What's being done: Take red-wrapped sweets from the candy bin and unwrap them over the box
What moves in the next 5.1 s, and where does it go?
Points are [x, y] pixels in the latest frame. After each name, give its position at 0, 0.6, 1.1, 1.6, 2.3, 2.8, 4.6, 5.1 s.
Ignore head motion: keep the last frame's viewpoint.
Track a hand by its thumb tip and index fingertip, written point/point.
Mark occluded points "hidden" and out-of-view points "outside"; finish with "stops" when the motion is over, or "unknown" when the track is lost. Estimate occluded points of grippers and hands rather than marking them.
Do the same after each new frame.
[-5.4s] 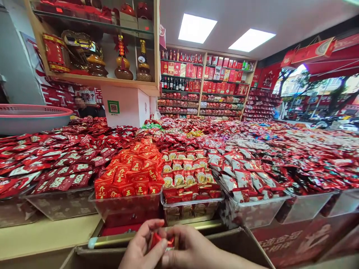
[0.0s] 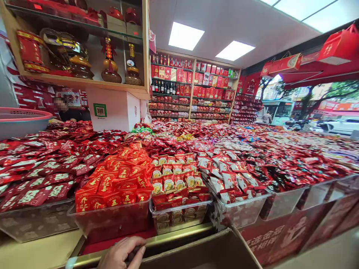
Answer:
red and gold wrapped sweet: hidden hidden outside [162, 253] [164, 244] [196, 174] hidden hidden

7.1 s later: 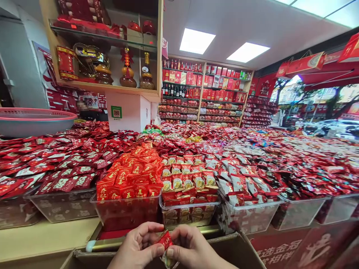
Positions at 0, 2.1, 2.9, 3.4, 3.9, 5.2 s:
red and gold wrapped sweet: [167, 249] [203, 164] hidden hidden hidden hidden
left hand: [166, 244]/[165, 229] [150, 232]/[153, 231] [150, 231]/[153, 231] [149, 232]/[153, 231] [150, 229]/[154, 228] [155, 231]/[161, 213]
right hand: [165, 259]/[166, 248] [207, 167]/[202, 164] outside unknown

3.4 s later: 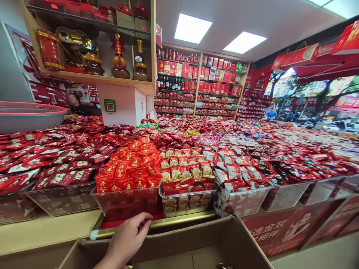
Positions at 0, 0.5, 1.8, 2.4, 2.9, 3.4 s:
red and gold wrapped sweet: hidden hidden [171, 183] [172, 182] [172, 179] [176, 174]
left hand: [150, 220]/[153, 219] [150, 217]/[154, 216] [155, 218]/[161, 202] [164, 210]/[169, 193] [165, 205]/[169, 192] [163, 202]/[166, 192]

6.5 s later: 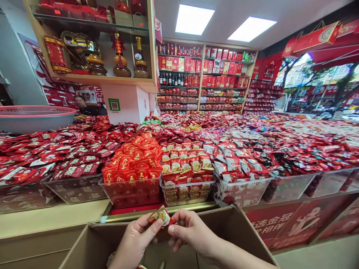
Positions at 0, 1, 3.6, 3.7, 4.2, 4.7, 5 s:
red and gold wrapped sweet: [163, 217] [171, 222] hidden hidden hidden hidden hidden
red and gold wrapped sweet: hidden hidden [173, 246] [175, 235] [177, 222] [174, 220] [178, 221]
left hand: [164, 220]/[167, 218] [164, 229]/[165, 209] [175, 237]/[176, 254] [175, 223]/[180, 235] [178, 225]/[179, 217] [174, 221]/[168, 203] [172, 220]/[172, 214]
right hand: [169, 227]/[172, 225] [174, 216]/[174, 212] [169, 242]/[174, 235] [174, 219]/[179, 227] [182, 218]/[184, 218] [185, 214]/[181, 205] [184, 218]/[185, 209]

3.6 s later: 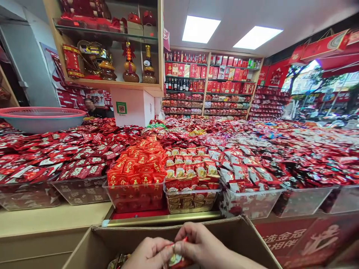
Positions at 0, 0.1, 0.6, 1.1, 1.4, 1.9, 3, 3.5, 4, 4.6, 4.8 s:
red and gold wrapped sweet: [177, 256] [179, 244] [182, 230] [178, 227] [183, 229] [189, 175] hidden hidden hidden hidden hidden
red and gold wrapped sweet: hidden hidden hidden hidden hidden hidden hidden hidden hidden [181, 251] [180, 241]
left hand: [180, 247]/[180, 265] [179, 231]/[184, 244] [183, 234]/[183, 225] [179, 228]/[173, 208] [176, 227]/[176, 221] [185, 183]/[186, 180] [180, 224]/[186, 223] unknown
right hand: [172, 251]/[178, 244] [179, 227]/[183, 235] [187, 226]/[188, 226] [190, 221]/[185, 211] [189, 226]/[190, 216] [202, 177]/[196, 176] [205, 218]/[203, 220] outside outside [184, 240]/[183, 253] [185, 238]/[182, 245]

